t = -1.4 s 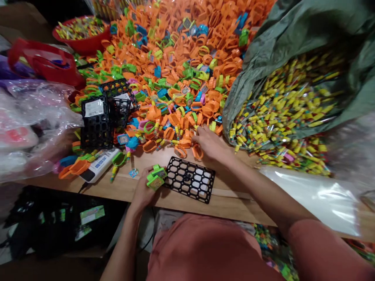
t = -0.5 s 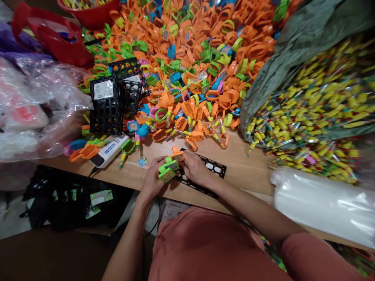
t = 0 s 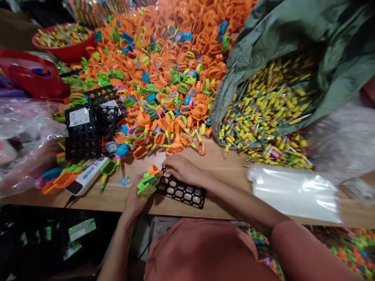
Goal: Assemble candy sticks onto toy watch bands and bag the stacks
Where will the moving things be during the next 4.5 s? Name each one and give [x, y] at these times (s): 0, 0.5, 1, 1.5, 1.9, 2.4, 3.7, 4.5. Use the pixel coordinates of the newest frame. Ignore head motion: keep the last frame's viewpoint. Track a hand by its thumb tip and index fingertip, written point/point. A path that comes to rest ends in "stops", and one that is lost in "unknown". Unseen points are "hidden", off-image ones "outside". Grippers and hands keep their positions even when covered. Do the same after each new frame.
black plastic grid tray: [180, 188] [185, 184] [182, 191] [176, 191] [178, 192] [178, 192] [178, 197] [173, 191]
orange toy watch with candy stick: [154, 171] [156, 170] [158, 172] [145, 180] stops
orange toy watch with candy stick: [174, 149] [173, 154] [165, 164] [152, 172] [153, 172] [153, 172] [155, 176] hidden
orange toy watch with candy stick: hidden hidden hidden hidden [173, 152] [175, 160] [164, 164] [150, 172]
orange toy watch with candy stick: hidden hidden hidden [162, 160] [162, 160] [162, 160] [162, 160] [171, 165]
left hand: [154, 184]/[153, 177] [156, 185]/[156, 178] [157, 186]/[158, 178] [146, 194]/[149, 187] [121, 180]/[123, 171] [154, 178]/[157, 164] [154, 181]/[154, 162] [147, 184]/[149, 164]
right hand: [167, 167]/[165, 167] [183, 152]/[181, 153] [172, 170]/[165, 172] [167, 145]/[166, 147] [186, 153]/[186, 156] [174, 150]/[165, 152] [163, 172]/[161, 173] [172, 173]/[173, 169]

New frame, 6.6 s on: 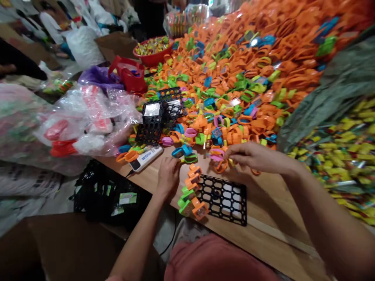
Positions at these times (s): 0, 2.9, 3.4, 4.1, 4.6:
black plastic grid tray: [221, 199] [221, 199] [228, 198] [226, 208] [219, 204]
orange toy watch with candy stick: [195, 169] [195, 169] [201, 175] hidden hidden
pink toy watch with candy stick: [217, 155] [248, 178] [214, 187] [200, 198] [202, 204]
orange toy watch with candy stick: [221, 166] [221, 166] [221, 166] [221, 171] [230, 174]
left hand: [179, 163]/[181, 166] [189, 163]/[187, 160] [207, 193]/[206, 166] [209, 192]/[211, 165] [203, 185]/[203, 162]
right hand: [225, 159]/[222, 162] [243, 192]/[241, 190] [210, 195]/[205, 198] [222, 181]/[217, 179] [241, 168]/[238, 165]

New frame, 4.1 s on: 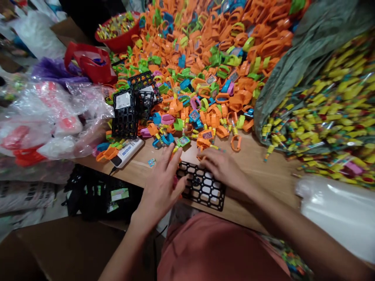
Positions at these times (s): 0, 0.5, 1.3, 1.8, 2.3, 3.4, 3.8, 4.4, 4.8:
black plastic grid tray: [200, 186] [200, 184] [204, 187] [209, 170] [190, 183] [198, 189] [199, 192] [198, 192] [193, 187]
orange toy watch with candy stick: [202, 153] [211, 155] [187, 166] hidden hidden hidden hidden hidden hidden
orange toy watch with candy stick: [203, 143] [203, 143] [203, 143] [203, 143] [214, 157] [183, 153] [174, 161] hidden hidden
left hand: [186, 175]/[184, 148] [178, 169]/[176, 147] [171, 170]/[174, 148] unknown
right hand: [202, 162]/[197, 162] [219, 147]/[217, 145] [188, 176]/[182, 177] unknown

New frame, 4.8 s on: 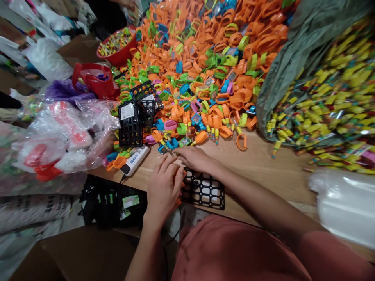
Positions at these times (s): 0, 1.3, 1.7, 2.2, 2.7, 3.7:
black plastic grid tray: [202, 190] [203, 191] [203, 179] [208, 172] stops
green toy watch with candy stick: [185, 142] [184, 164] [186, 155] hidden hidden hidden
orange toy watch with candy stick: [201, 137] [201, 137] [216, 147] [194, 182] [188, 192] [186, 191]
orange toy watch with candy stick: [241, 142] [241, 142] [241, 142] [241, 142] [241, 142] [196, 175]
left hand: [181, 170]/[182, 168] [188, 167]/[188, 159] [187, 165]/[186, 148] [188, 166]/[190, 149] [193, 169]/[188, 149] [192, 169]/[188, 148]
right hand: [178, 158]/[174, 157] [193, 162]/[186, 158] [219, 161]/[221, 157] [199, 189]/[195, 192] [199, 180]/[191, 182] [199, 182]/[191, 183]

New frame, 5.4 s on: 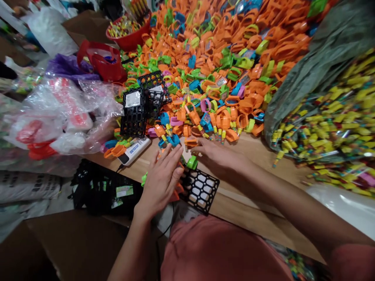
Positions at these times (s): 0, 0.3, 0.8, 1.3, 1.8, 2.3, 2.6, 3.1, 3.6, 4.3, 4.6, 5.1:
black plastic grid tray: [197, 189] [197, 187] [193, 193] [197, 191] [196, 192] [196, 192] [195, 195] [198, 188] [199, 188] [196, 185] [197, 186] [197, 179]
green toy watch with candy stick: [192, 162] [197, 157] [190, 174] hidden hidden hidden hidden hidden hidden hidden hidden hidden
orange toy watch with candy stick: [192, 142] [192, 142] [192, 142] [192, 142] [195, 160] [193, 165] [187, 164] hidden hidden hidden hidden hidden
orange toy watch with candy stick: hidden hidden hidden hidden hidden hidden hidden [205, 123] [193, 152] [188, 156] [185, 159] hidden
orange toy watch with candy stick: hidden hidden hidden hidden hidden hidden hidden hidden [198, 132] [198, 132] [201, 142] [192, 186]
left hand: [182, 169]/[184, 149] [176, 166]/[182, 148] [175, 166]/[183, 150] [185, 167]/[185, 149] unknown
right hand: [199, 158]/[193, 159] [202, 159]/[200, 161] [197, 182]/[187, 181] [196, 165]/[191, 167] [195, 167]/[196, 165] [194, 172]/[189, 175] [193, 175]/[187, 178] [204, 133]/[200, 126] [195, 165]/[187, 161] [208, 140]/[203, 140] [209, 152]/[204, 146] [191, 192]/[191, 198]

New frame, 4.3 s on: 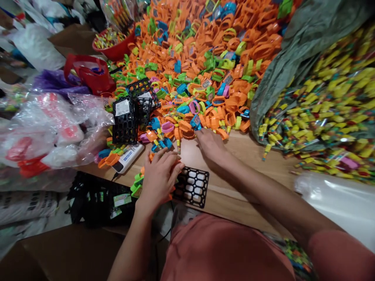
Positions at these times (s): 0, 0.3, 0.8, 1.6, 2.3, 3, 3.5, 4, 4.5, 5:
black plastic grid tray: [189, 186] [188, 186] [189, 180] [188, 179] [188, 176] [189, 180] [186, 180] [186, 177] [185, 182] [188, 178]
orange toy watch with candy stick: [188, 133] [191, 143] [185, 187] [175, 194] [175, 191] [174, 192] [175, 192] [175, 192] [174, 190] hidden
orange toy watch with candy stick: hidden hidden hidden hidden [212, 129] [186, 170] hidden hidden hidden hidden
orange toy watch with candy stick: hidden hidden hidden hidden [212, 160] [212, 160] [212, 160] [199, 162] [187, 164] hidden
left hand: [182, 163]/[182, 159] [172, 164]/[173, 146] [179, 164]/[183, 150] [181, 162]/[176, 144] [179, 161]/[176, 143] [176, 167]/[175, 148] [179, 168]/[176, 147] [178, 166]/[177, 147] [175, 166]/[175, 147] [180, 162]/[178, 145]
right hand: [199, 141]/[194, 141] [201, 152]/[196, 147] [186, 194]/[187, 200] [222, 137]/[213, 133] [219, 139]/[219, 137] [188, 179]/[182, 180] [189, 173]/[184, 177] unknown

